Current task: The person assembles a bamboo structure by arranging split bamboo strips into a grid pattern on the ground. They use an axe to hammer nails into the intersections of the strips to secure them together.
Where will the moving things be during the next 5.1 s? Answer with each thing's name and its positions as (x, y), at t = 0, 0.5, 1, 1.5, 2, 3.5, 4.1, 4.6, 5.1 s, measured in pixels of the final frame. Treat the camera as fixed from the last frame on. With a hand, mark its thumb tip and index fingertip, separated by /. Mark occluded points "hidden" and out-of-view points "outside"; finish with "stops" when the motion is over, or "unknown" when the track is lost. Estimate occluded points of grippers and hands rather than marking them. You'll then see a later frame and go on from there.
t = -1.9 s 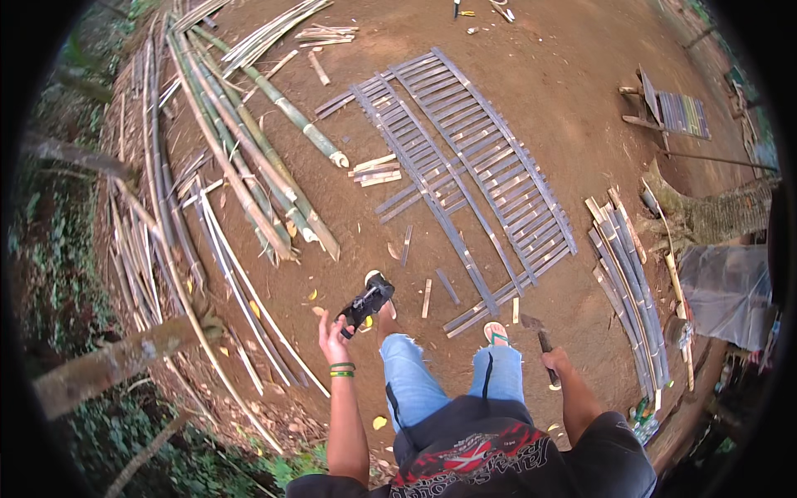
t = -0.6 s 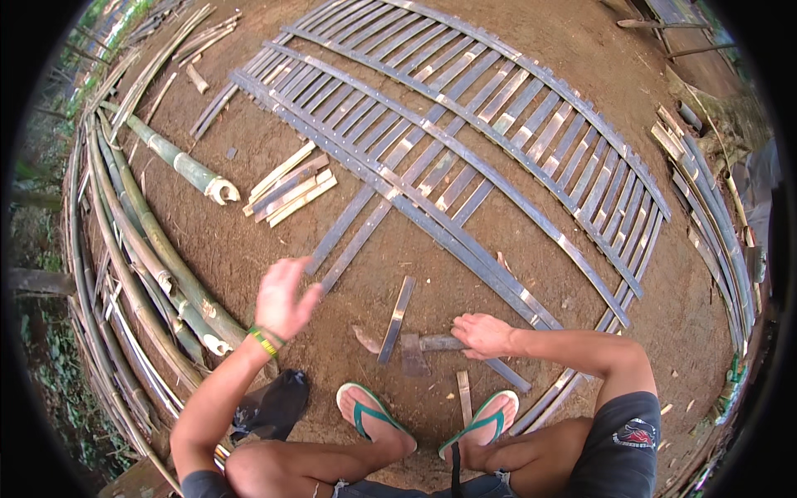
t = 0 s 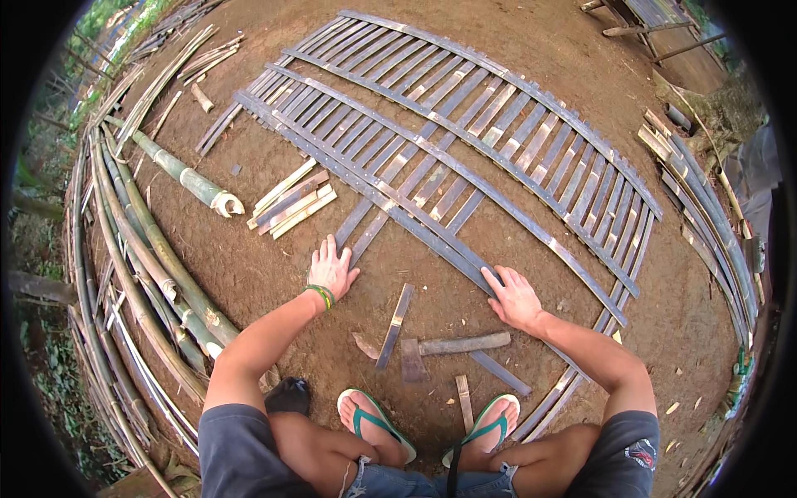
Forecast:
short bamboo slat with pale band: (395, 326) (395, 326) (395, 326) (408, 319) (483, 236) (468, 230) (467, 231) stops
left hand: (354, 272)/(343, 249) (348, 274)/(340, 252) (377, 347)/(368, 335) (406, 329)/(395, 324) (423, 309)/(417, 297) (436, 283)/(446, 250) (431, 282)/(446, 252) unknown
right hand: (492, 302)/(486, 268) (488, 278)/(491, 252) (468, 356)/(455, 336) (440, 346)/(442, 331) (493, 221)/(490, 220) (473, 222)/(470, 232) (478, 237)/(466, 224) (476, 237)/(462, 225) (503, 294)/(506, 289)

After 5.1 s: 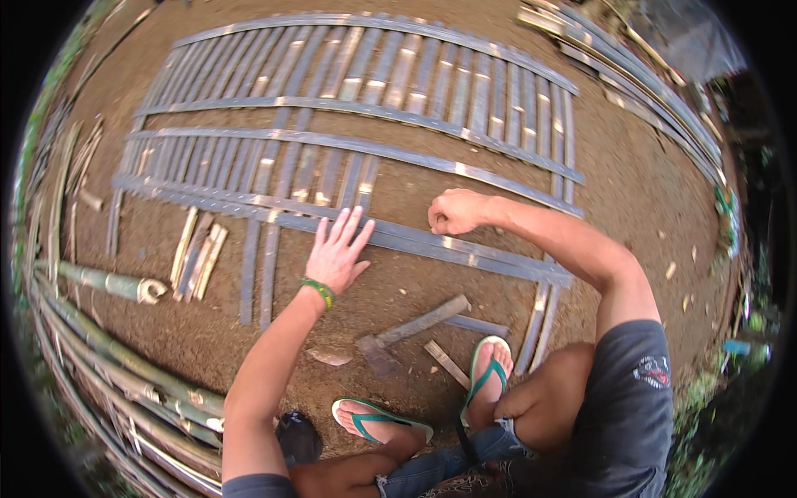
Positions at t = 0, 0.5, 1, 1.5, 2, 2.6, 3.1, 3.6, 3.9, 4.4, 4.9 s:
axe with wooden handle: (401, 334) (401, 334) (401, 334) (401, 334) (390, 351) (399, 248) (453, 221) (477, 228) stops
black plastic bag: (298, 438) (298, 438) (298, 438) (298, 438) (298, 438) (287, 447) (254, 428) (196, 384) (174, 272) (200, 273) (218, 267)
left hand: (367, 265)/(372, 221) (369, 292)/(372, 240) unknown
right hand: (437, 233)/(438, 227) (484, 267)/(486, 256) (507, 223)/(507, 201) (471, 328)/(463, 314) (415, 343)/(401, 331) (427, 251)/(423, 222) (470, 230)/(478, 209) (291, 321)/(282, 289) (195, 320)/(201, 303) (199, 254)/(198, 248) (228, 270)/(228, 267)

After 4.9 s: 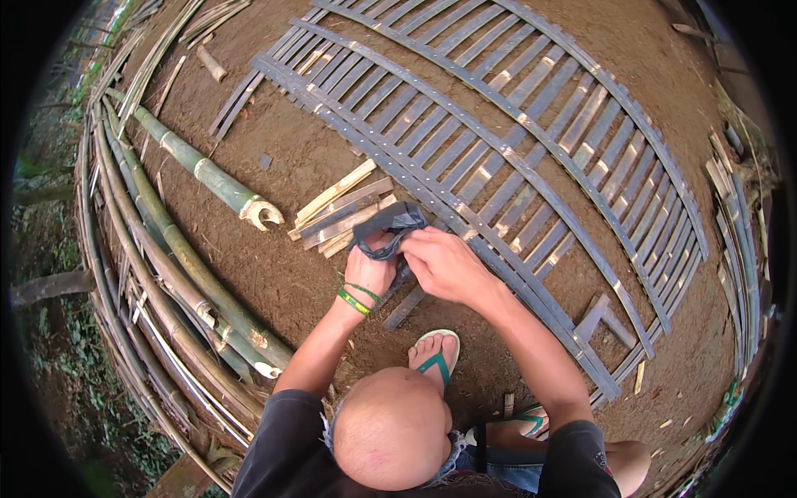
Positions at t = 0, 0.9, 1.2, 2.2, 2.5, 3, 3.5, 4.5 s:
black plastic bag: (391, 237) (360, 225) (355, 220) (385, 250) stops
left hand: (393, 255)/(394, 242) (316, 234)/(314, 236) (309, 232)/(306, 235) (503, 171)/(502, 166) (448, 131)/(446, 129) (485, 214)/(482, 209) (484, 211)/(480, 207) (479, 208)/(475, 205)
right hand: (416, 256)/(414, 250) (457, 254)/(453, 244) (465, 239)/(461, 232) (510, 221)/(518, 227) (500, 216)/(508, 235) (507, 218)/(514, 223) (504, 215)/(510, 219) (494, 209)/(513, 215)

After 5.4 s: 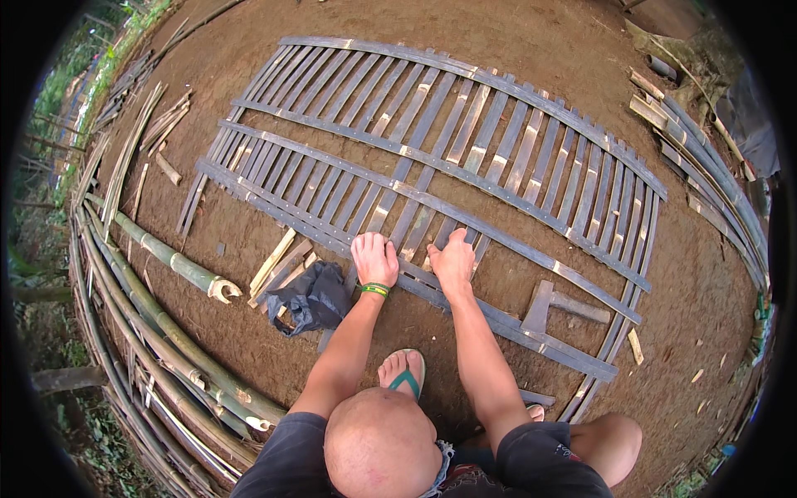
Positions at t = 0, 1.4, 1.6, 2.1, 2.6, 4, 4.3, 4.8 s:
short bamboo slat with pale band: (479, 251) (479, 251) (479, 251) (479, 251) (479, 251) (479, 251) (476, 265) (462, 254)
short gray bamboo slat: (466, 240) (459, 252) (457, 251) (450, 246) (449, 245) (448, 243) (444, 250) (444, 250)
right hand: (430, 247)/(457, 237) (451, 256)/(473, 255) (450, 254)/(475, 247) (443, 252)/(468, 243) (441, 250)/(465, 244) (442, 248)/(464, 241) (472, 264)/(495, 261) (456, 257)/(474, 250)

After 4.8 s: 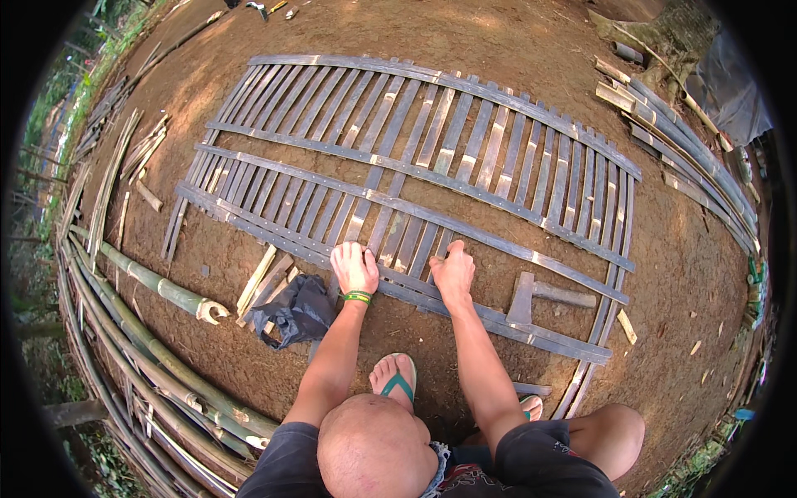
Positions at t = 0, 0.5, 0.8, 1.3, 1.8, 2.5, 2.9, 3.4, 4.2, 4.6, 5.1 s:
axe with wooden handle: (543, 295) (543, 295) (543, 295) (543, 295) (541, 294) (543, 295) (522, 272) (417, 202) (417, 202) (428, 198) (409, 198)
left hand: (369, 251)/(364, 251) (369, 250)/(366, 250) (375, 228)/(373, 224) (406, 207)/(403, 203) (407, 206)/(404, 201) (407, 203)/(404, 198) (405, 208)/(403, 203) (407, 211)/(406, 206) (408, 210)/(406, 205) (382, 181)/(356, 156) (390, 192)/(358, 162)
right hand: (435, 258)/(453, 249) (435, 254)/(452, 246) (520, 269)/(526, 264) (545, 309)/(547, 285) (542, 303)/(543, 282) (540, 300)/(544, 280) (512, 288)/(523, 286) (419, 220)/(432, 211) (420, 220)/(433, 208) (430, 224)/(444, 217) (422, 227)/(433, 215)

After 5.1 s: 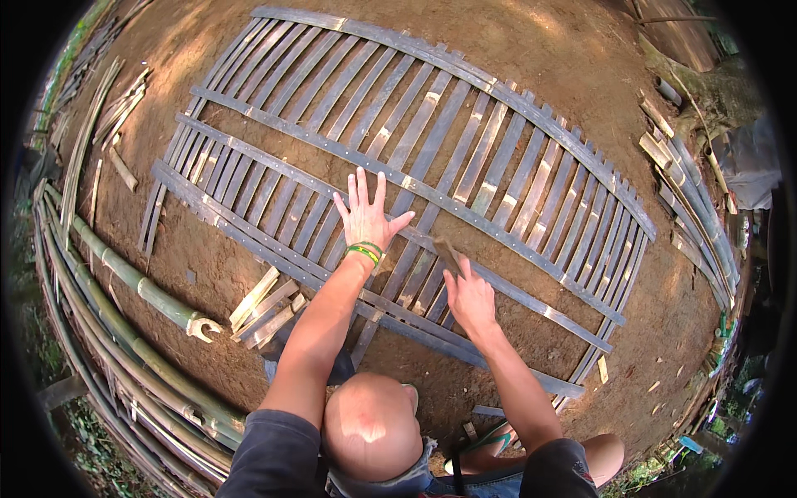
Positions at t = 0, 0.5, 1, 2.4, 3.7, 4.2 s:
axe with wooden handle: (452, 263) (461, 277) (462, 273) (465, 267) (462, 265) (473, 269)
left hand: (410, 213)/(378, 171) (403, 233)/(378, 175) (404, 232)/(380, 174) unknown

